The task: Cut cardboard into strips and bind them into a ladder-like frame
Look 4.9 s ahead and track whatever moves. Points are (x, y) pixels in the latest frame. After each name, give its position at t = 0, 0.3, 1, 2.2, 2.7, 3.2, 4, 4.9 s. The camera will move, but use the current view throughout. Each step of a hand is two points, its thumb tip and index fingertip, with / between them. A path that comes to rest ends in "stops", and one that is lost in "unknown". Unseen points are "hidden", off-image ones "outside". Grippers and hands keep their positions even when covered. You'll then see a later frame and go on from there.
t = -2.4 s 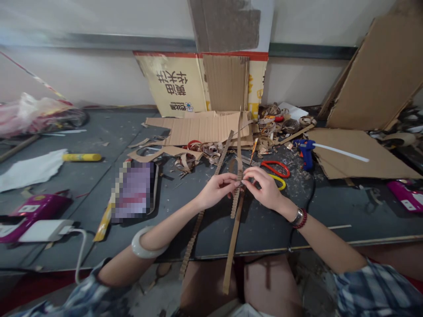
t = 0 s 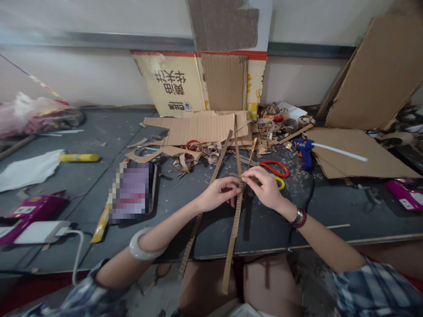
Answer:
left hand: (242, 191)/(243, 188) (242, 191)/(243, 188) (242, 191)/(243, 186) (243, 194)/(244, 186) (240, 188)/(239, 181) (239, 186)/(238, 179) (242, 190)/(240, 182) (242, 191)/(239, 190)
right hand: (246, 178)/(244, 179) (247, 177)/(245, 178) (243, 185)/(241, 185) (247, 179)/(243, 180) (254, 173)/(249, 176) (250, 177)/(243, 178) (245, 185)/(242, 188) (244, 184)/(243, 187)

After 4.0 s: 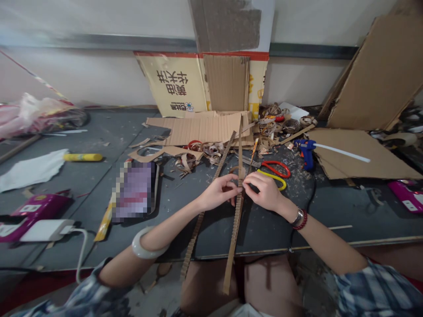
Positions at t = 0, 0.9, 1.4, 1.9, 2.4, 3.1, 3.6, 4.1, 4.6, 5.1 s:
left hand: (243, 190)/(241, 182) (243, 191)/(240, 190) (242, 193)/(240, 192) (242, 193)/(240, 192) (243, 191)/(241, 186) (244, 193)/(243, 192) (245, 192)/(245, 190) (245, 193)/(246, 189) (244, 189)/(242, 190) (243, 191)/(240, 193)
right hand: (246, 185)/(243, 188) (245, 185)/(245, 187) (246, 184)/(245, 189) (250, 181)/(249, 186) (248, 182)/(245, 178) (245, 184)/(243, 187) (246, 183)/(243, 186) (247, 182)/(244, 184) (249, 182)/(244, 182) (247, 185)/(246, 189)

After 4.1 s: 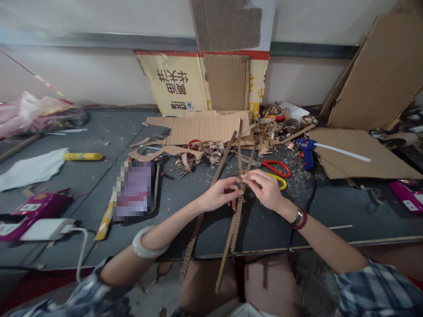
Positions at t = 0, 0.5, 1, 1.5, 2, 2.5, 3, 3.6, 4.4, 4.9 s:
left hand: (245, 193)/(246, 189) (244, 189)/(242, 189) (244, 190)/(240, 193) (244, 190)/(240, 193) (243, 188)/(240, 189) (243, 188)/(240, 191) (243, 187)/(241, 191) (242, 186)/(241, 189) (242, 188)/(244, 192) (240, 184)/(244, 186)

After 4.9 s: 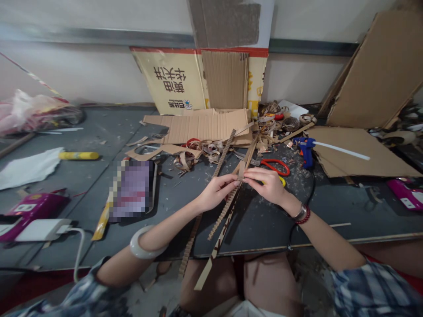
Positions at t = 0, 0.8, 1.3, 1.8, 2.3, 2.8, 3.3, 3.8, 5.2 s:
corrugated cardboard strip with peeling liner: (239, 180) (239, 181) (240, 182) (240, 181) (240, 184) (242, 184) (241, 185) (246, 187) (241, 188)
long flat cardboard strip: (227, 222) (227, 222) (227, 222) (227, 222) (227, 222) (227, 222) (227, 222) (225, 226) (256, 158)
left hand: (239, 183)/(243, 185) (239, 183)/(240, 187) (241, 185)/(242, 189) (241, 186)/(242, 188) (243, 189)/(245, 189) (243, 190)/(247, 187) (243, 188)/(246, 187) (239, 196)/(240, 197) (243, 190)/(244, 191)
right hand: (247, 181)/(242, 178) (245, 184)/(243, 181) (246, 182)/(243, 183) (249, 177)/(247, 178) (245, 181)/(245, 182) (247, 179)/(247, 182) (246, 180)/(245, 180) (260, 170)/(260, 172) (245, 184)/(244, 186)

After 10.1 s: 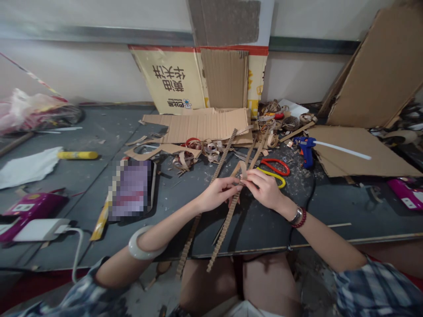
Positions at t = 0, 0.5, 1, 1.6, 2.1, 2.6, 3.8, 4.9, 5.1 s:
right hand: (246, 181)/(243, 184) (246, 179)/(245, 181) (246, 182)/(242, 183) (246, 182)/(242, 184) (246, 180)/(243, 183) (246, 180)/(243, 179) (246, 176)/(246, 181) (247, 174)/(249, 178) (248, 172)/(248, 173)

